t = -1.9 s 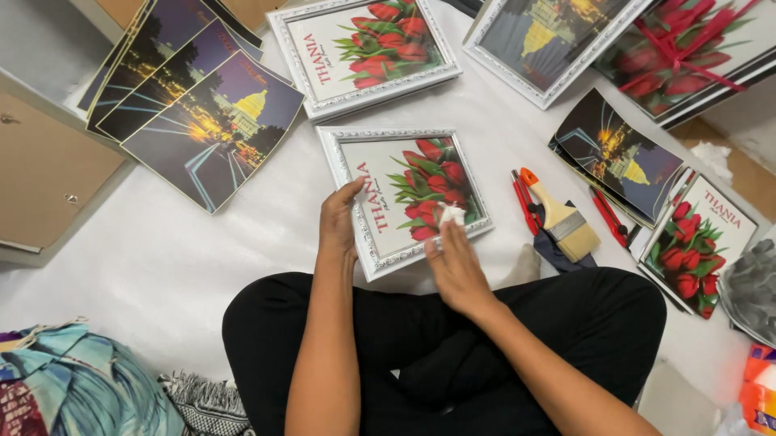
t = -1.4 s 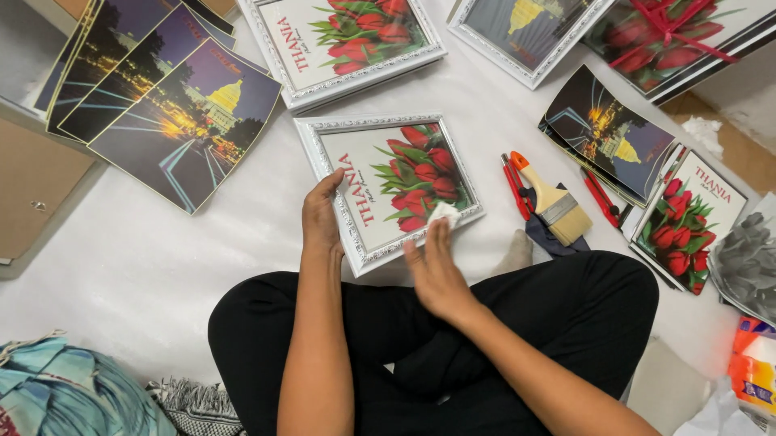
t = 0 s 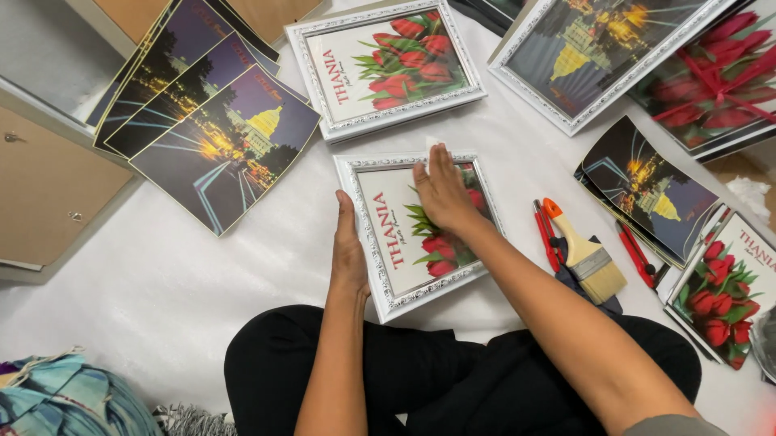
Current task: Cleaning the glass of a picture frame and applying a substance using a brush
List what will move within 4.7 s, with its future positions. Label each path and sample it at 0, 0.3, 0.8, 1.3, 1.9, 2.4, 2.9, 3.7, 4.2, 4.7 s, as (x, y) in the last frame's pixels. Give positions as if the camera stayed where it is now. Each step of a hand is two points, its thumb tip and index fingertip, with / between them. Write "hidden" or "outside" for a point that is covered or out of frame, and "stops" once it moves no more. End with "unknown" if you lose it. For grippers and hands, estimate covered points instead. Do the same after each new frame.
white picture frame with tulip print: (418, 230) (425, 233) (434, 237) (435, 226) (436, 233) (430, 232) (435, 244) (490, 225) (487, 245) (474, 230)
white tissue: (434, 145) (405, 204) (470, 262) (405, 273) (471, 157) (531, 244) hidden hidden hidden hidden
left hand: (339, 195)/(367, 191) (333, 195)/(375, 190) (356, 193)/(392, 206) (324, 202)/(376, 201) (390, 221)/(385, 227) (391, 225)/(386, 221) (377, 234)/(367, 213) (392, 276)/(391, 232) (424, 283)/(425, 255) (350, 252)/(355, 232)
right hand: (418, 161)/(435, 146) (395, 263)/(398, 215) (441, 303)/(447, 261) (378, 303)/(381, 254) (460, 154)/(470, 146) (502, 241)/(518, 237) (545, 250)/(541, 244) (585, 207)/(581, 205) (571, 219)/(552, 195) (560, 227)/(550, 190)

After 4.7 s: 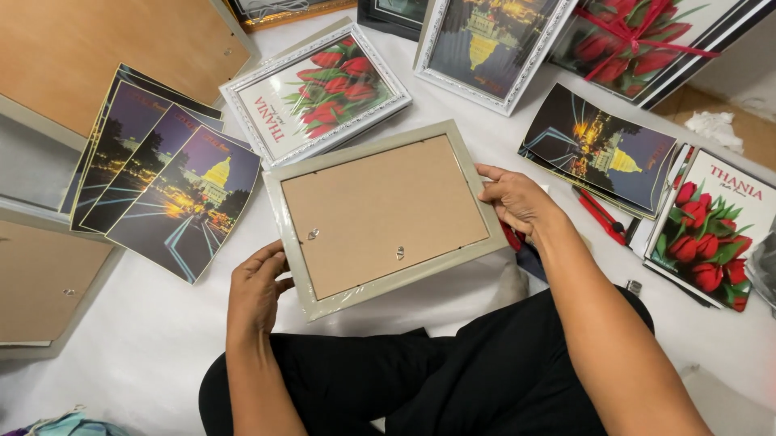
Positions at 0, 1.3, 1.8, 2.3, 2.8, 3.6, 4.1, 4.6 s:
white picture frame with tulip print: (384, 216) (391, 236) (380, 225) stops
white tissue: hidden (499, 203) (491, 196) (528, 239) (528, 239) (488, 196) (387, 195) (361, 222)
left hand: (282, 257)/(289, 241) (326, 265)/(311, 271) (309, 255)/(285, 251) (389, 283)/(375, 276) (430, 325)/(415, 322) (341, 225)/(330, 211) (375, 212)/(367, 209) (367, 240)/(348, 216)
right hand: (481, 197)/(472, 167) (512, 198)/(519, 180) (495, 195)/(495, 185) (476, 228)/(473, 218) (413, 244)/(407, 218) (485, 216)/(500, 206) (401, 197)/(392, 194) (418, 192)/(414, 184)

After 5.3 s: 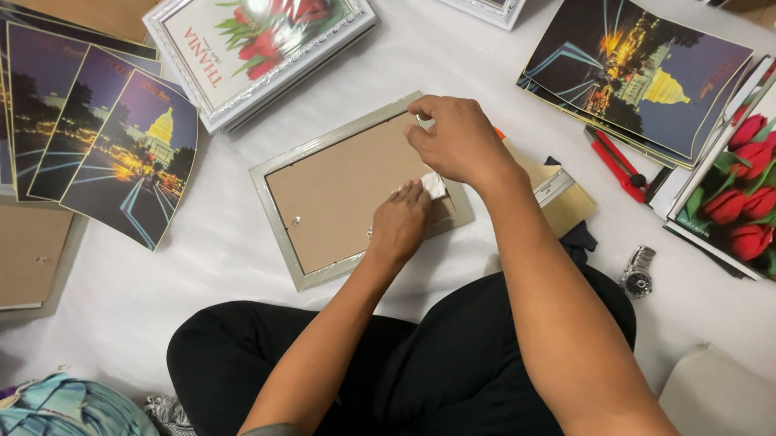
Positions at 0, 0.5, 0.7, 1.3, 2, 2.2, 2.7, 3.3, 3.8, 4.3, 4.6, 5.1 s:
white tissue: (433, 185) (432, 208) (431, 217) (430, 245) (427, 244) (434, 241) (419, 256) (348, 280) (310, 263) (312, 263) (280, 242) (276, 190)
left hand: (423, 204)/(426, 190) (462, 156)/(468, 142) (469, 182)/(466, 183) (435, 277)/(425, 248) (432, 261)/(427, 238) (427, 248)/(423, 247) (428, 278)/(402, 251) (388, 295)/(334, 294) (351, 283)/(292, 261) (305, 280)/(299, 288) (263, 257)/(266, 265) (287, 201)/(263, 197)
right hand: (417, 133)/(413, 116) (424, 121)/(422, 105) (423, 124)/(425, 109) (423, 142)/(427, 125) (415, 146)/(418, 130) (414, 146)/(417, 131) (414, 147)/(416, 131) (412, 151)/(415, 134) (410, 156)/(414, 136) (411, 159)/(416, 141) (411, 159)/(415, 141) (408, 167)/(413, 141)

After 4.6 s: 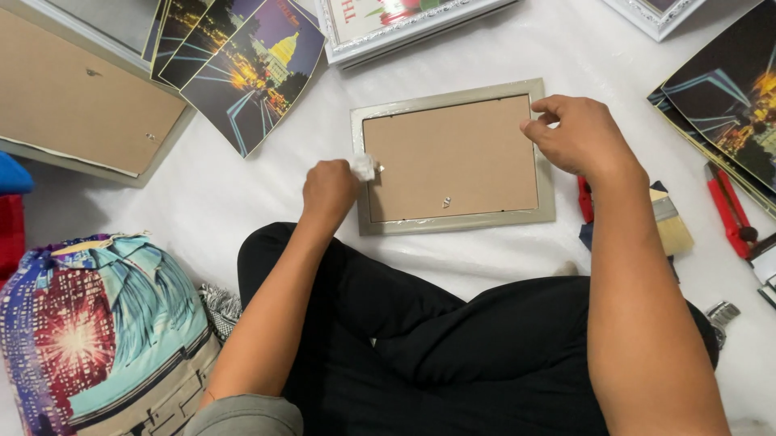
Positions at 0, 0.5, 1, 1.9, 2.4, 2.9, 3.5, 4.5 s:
white tissue: (364, 168) (378, 117) (415, 100) (558, 90) (565, 167) (572, 245) (511, 277) (511, 277)
paintbrush with orange-tipped handle: (664, 213) (664, 213) (664, 213) (664, 213) (664, 213) (664, 213) (683, 243) (502, 167)
left hand: (344, 177)/(343, 186) (384, 133)/(361, 123) (408, 109)/(391, 103) (523, 106)/(528, 102) (552, 152)/(540, 152) (551, 257)/(546, 250) (386, 214)/(386, 187) (370, 192)/(355, 201)
right hand: (531, 127)/(539, 112) (528, 132)/(537, 112) (540, 128)/(546, 110) (625, 74)/(621, 70) (611, 72)/(608, 64) (604, 81)/(599, 78) (601, 172)/(633, 163) (511, 151)/(530, 148)

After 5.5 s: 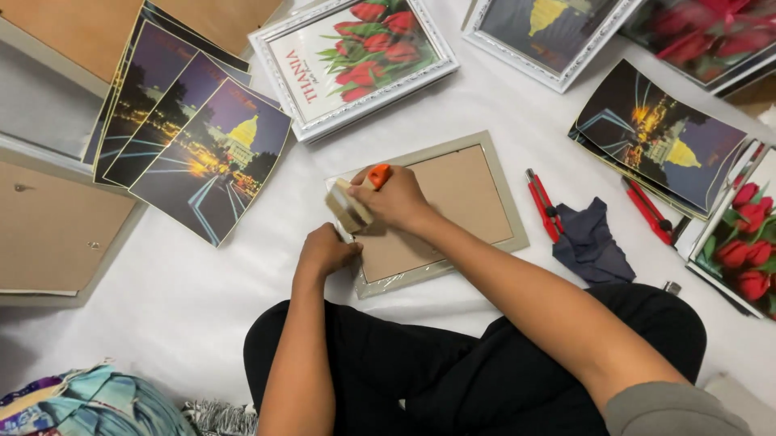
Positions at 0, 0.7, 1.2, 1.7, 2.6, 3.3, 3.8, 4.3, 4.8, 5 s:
white picture frame with tulip print: (427, 214) (422, 200) (419, 205) (418, 210) (429, 176) (419, 153) (392, 121) (373, 53) (323, 25) (320, 31)
paintbrush with orange-tipped handle: (356, 199) (373, 267) (576, 135) (567, 190) (553, 183) stops
left hand: (360, 250)/(340, 244) (356, 243)/(342, 244) (355, 235)/(337, 241) (347, 228)/(330, 236) (315, 198)/(309, 182) (315, 194)/(291, 174) (279, 159)/(270, 140) (240, 128)/(262, 110) (281, 132)/(258, 117) (281, 132)/(258, 119)
right hand: (356, 193)/(356, 188) (372, 279)/(376, 282) (558, 136)/(566, 134) (515, 166)/(539, 144) (525, 136)/(508, 131) (532, 129)/(524, 112) (516, 142)/(500, 102) (484, 86)/(468, 44) (418, 24)/outside (411, 28)/(394, 1)

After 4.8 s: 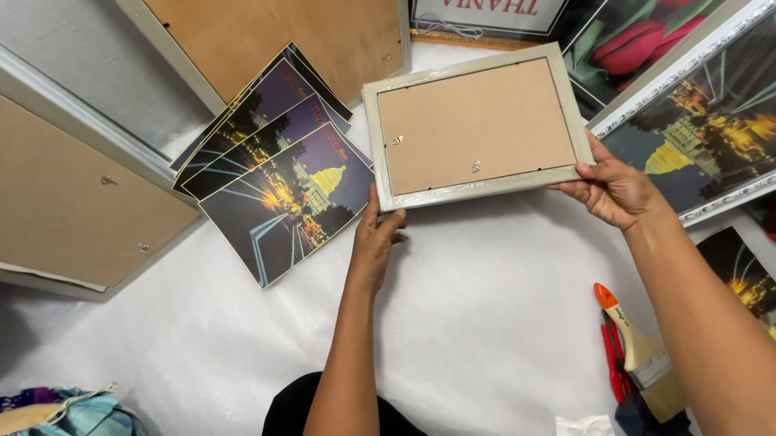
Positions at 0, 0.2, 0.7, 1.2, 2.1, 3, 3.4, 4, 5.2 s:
white picture frame with tulip print: (475, 128) (468, 131) (469, 139) (479, 146) (485, 150) stops
picture frame with brown backing and protruding white paper edge: (79, 194) (79, 194) (79, 194) (79, 194) (79, 194) (8, 229) (40, 217) outside (546, 342)
left hand: (403, 214)/(378, 186) (403, 215)/(376, 187) (397, 207)/(383, 192) (409, 212)/(378, 197) outside/(465, 368) outside outside outside (463, 342)/(428, 301)
right hand: (583, 170)/(566, 127) (568, 167)/(552, 133) (565, 168)/(563, 147) (526, 279)/(524, 249) (495, 404)/(504, 360) outside/(487, 412) outside/(479, 408) outside/(474, 400) (664, 360)/(617, 338)

